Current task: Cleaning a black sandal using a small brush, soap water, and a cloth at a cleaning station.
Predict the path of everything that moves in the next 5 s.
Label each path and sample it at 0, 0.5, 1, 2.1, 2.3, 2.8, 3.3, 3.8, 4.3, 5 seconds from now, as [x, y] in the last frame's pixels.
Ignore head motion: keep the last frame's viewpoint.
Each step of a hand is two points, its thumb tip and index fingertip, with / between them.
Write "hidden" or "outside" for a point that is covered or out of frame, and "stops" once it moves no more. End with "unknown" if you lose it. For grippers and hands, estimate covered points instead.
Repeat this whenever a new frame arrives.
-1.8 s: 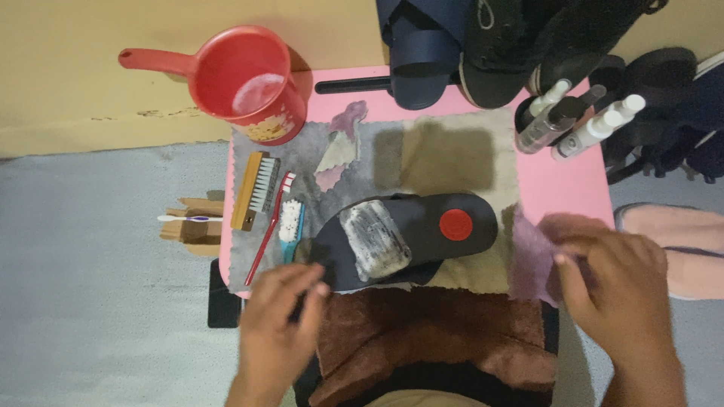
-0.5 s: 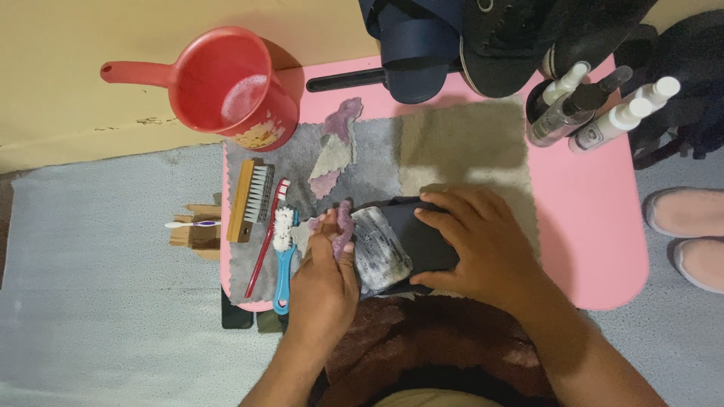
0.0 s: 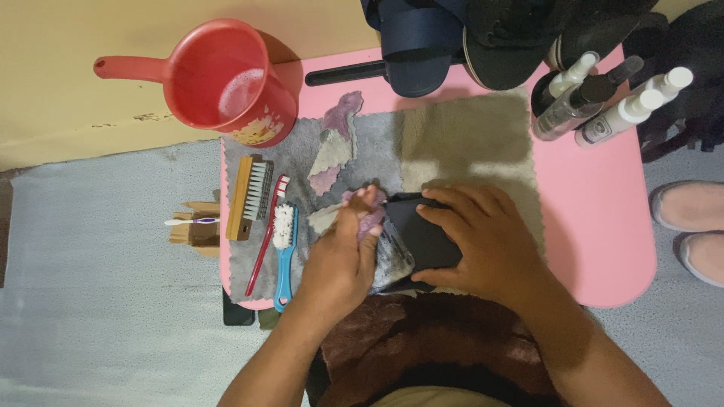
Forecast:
purple cloth: [360, 215] [367, 222] [374, 243] [309, 321] [326, 308] [351, 241] [371, 203] [380, 214] [420, 312] [358, 251]
left hand: [377, 231]/[372, 190] [386, 255]/[389, 211] [394, 278]/[401, 235] [281, 312]/[292, 292] [304, 286]/[312, 249] [347, 266]/[352, 233] [359, 220]/[376, 190] [378, 233]/[387, 211] [407, 317]/[430, 304] [355, 272]/[362, 250]

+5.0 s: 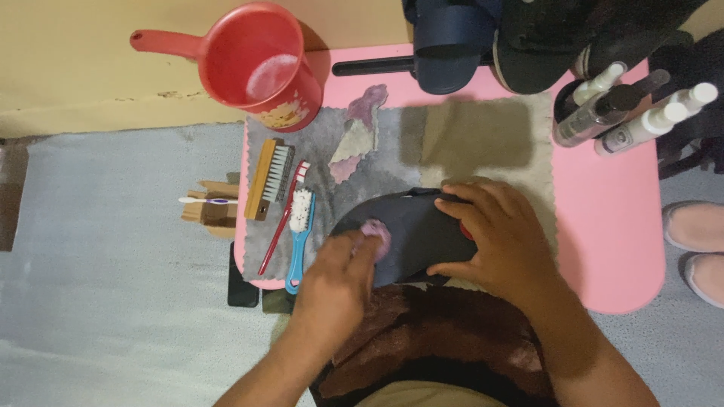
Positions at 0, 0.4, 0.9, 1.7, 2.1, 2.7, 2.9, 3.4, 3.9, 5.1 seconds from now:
black sandal with red dot on sole: [420, 236] [416, 240] [417, 239] [416, 239] [417, 244] [417, 244] [421, 252] [460, 261] [491, 256] [447, 256]
purple cloth: [374, 239] [371, 309] [360, 271] [416, 265] [425, 275] [303, 284] [319, 220] [361, 125] [395, 141] [413, 155]
pale grey cloth with purple underside: [358, 137] [358, 137] [358, 137] [358, 137] [358, 137] [358, 137] [358, 137] [358, 137] [359, 136] [329, 151]
left hand: [369, 259]/[379, 238] [356, 318]/[373, 306] [355, 292]/[368, 273] [429, 335]/[431, 260] [406, 309]/[443, 276] [302, 284]/[304, 264] [324, 214]/[311, 205] [354, 142]/[341, 107] [375, 106]/[374, 104] [295, 89]/[308, 81]
right hand: [427, 277]/[439, 202] [429, 276]/[438, 202] [428, 276]/[439, 202] [432, 271]/[437, 204] [439, 267]/[437, 203] [444, 275]/[449, 188] [452, 280]/[453, 198] [481, 310]/[518, 255] [518, 308]/[564, 255] [458, 277]/[473, 221]

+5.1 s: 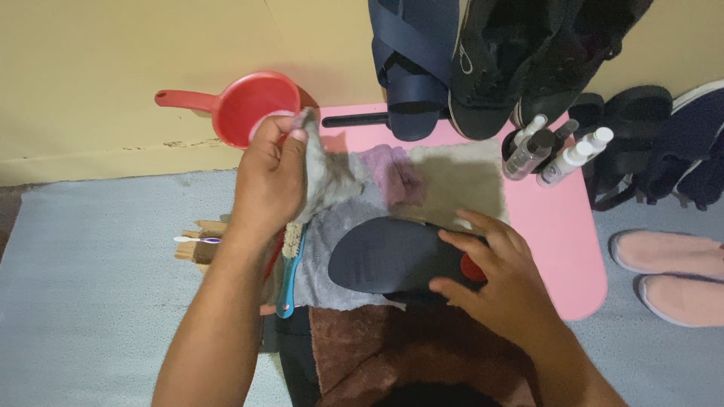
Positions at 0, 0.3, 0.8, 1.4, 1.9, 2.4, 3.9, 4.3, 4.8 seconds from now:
black sandal with red dot on sole: [421, 260] [420, 256] [420, 256] [420, 256] [419, 253] [431, 247] [410, 246] [414, 252] [406, 255]
purple cloth: [393, 175] [393, 175] [393, 175] [393, 175] [398, 170] [379, 158] [338, 168] stops
pale grey cloth with purple underside: [324, 176] [363, 264] [386, 267] [327, 187] [331, 151] [333, 203] stops
left hand: [298, 131]/[307, 126] [367, 198]/[375, 185] [386, 299]/[365, 252] [313, 153]/[318, 151] [383, 154]/[364, 175] [364, 138]/[361, 150] [325, 249]/[329, 232] [346, 251]/[338, 228] [344, 255]/[334, 232]
right hand: [434, 286]/[443, 235] [389, 259]/[380, 200] [394, 278]/[385, 244] [425, 238]/[427, 217] [430, 313]/[425, 226] [438, 293]/[449, 223] [461, 256]/[483, 226] [468, 271]/[534, 233] [425, 307]/[411, 248]

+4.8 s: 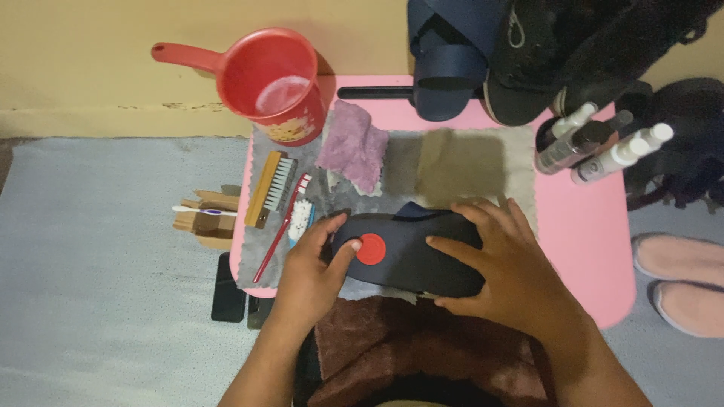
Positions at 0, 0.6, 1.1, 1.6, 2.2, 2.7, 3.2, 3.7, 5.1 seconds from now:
black sandal with red dot on sole: [428, 253] [406, 250] [409, 249] [412, 249] [412, 251] [402, 256] [397, 258] [393, 267] [395, 264]
blue scrub brush: [300, 227] [296, 235] [244, 161] [277, 85] [245, 87] [225, 94] [254, 178] [324, 245] [319, 235]
left hand: [355, 245]/[346, 217] [298, 267]/[285, 254] [230, 190]/[224, 182] [249, 95]/[252, 87] [227, 103]/[225, 101] [211, 120]/[210, 109] [243, 204]/[254, 196] [322, 274]/[323, 246] [320, 268]/[324, 246]
right hand: [439, 305]/[431, 243] [418, 303]/[413, 252] [421, 305]/[419, 251] [423, 305]/[421, 245] [423, 304]/[424, 248] [412, 310]/[423, 259] [412, 308]/[415, 262] [410, 314]/[405, 272] [407, 315]/[404, 272]

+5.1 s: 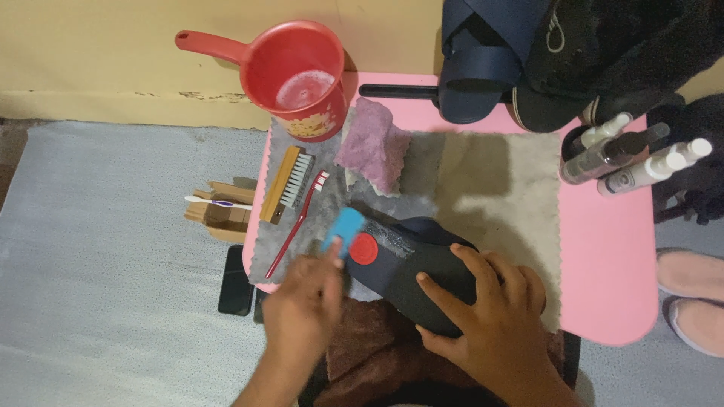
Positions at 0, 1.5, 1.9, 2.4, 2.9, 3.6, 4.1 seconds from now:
blue scrub brush: [339, 235] [390, 265] [356, 241] [345, 247] [349, 253] [336, 250] [326, 239]
left hand: [336, 268]/[342, 245] [376, 303]/[389, 268] [350, 277]/[354, 250] [338, 280]/[343, 255] [342, 287]/[347, 259] [327, 286]/[332, 258] [317, 267]/[320, 242]

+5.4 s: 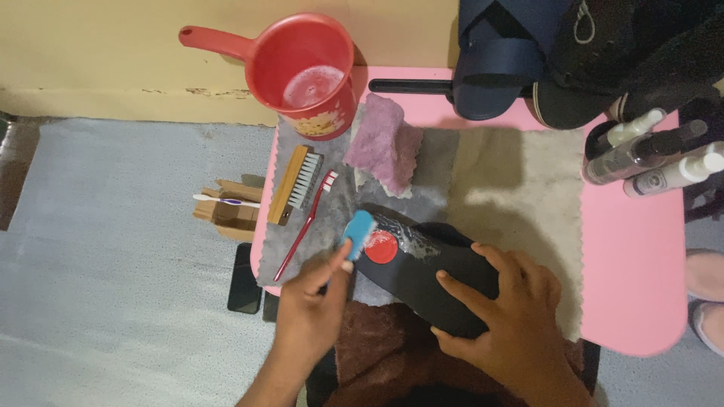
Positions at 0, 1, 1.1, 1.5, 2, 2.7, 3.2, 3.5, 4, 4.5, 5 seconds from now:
blue scrub brush: [356, 239] [351, 268] [371, 287] [362, 277] [379, 295] [399, 303] [398, 288] [388, 266] [399, 261] [404, 268] [410, 318]
left hand: [348, 273]/[350, 242] [346, 308]/[350, 280] [358, 323]/[364, 294] [353, 309]/[357, 285] [367, 332]/[379, 307] [381, 342]/[396, 313] [383, 326]/[395, 298] [379, 300]/[385, 274] [389, 299]/[395, 267] [389, 311]/[400, 275] [400, 359]/[409, 322]
right hand: [439, 326]/[441, 275] [441, 327]/[442, 277] [439, 328]/[442, 278] [439, 326]/[442, 276] [440, 328]/[442, 275] [433, 333]/[468, 264] [433, 337]/[468, 267] [434, 333]/[467, 267] [432, 334]/[465, 268] [432, 339]/[464, 262] [434, 336]/[466, 249]

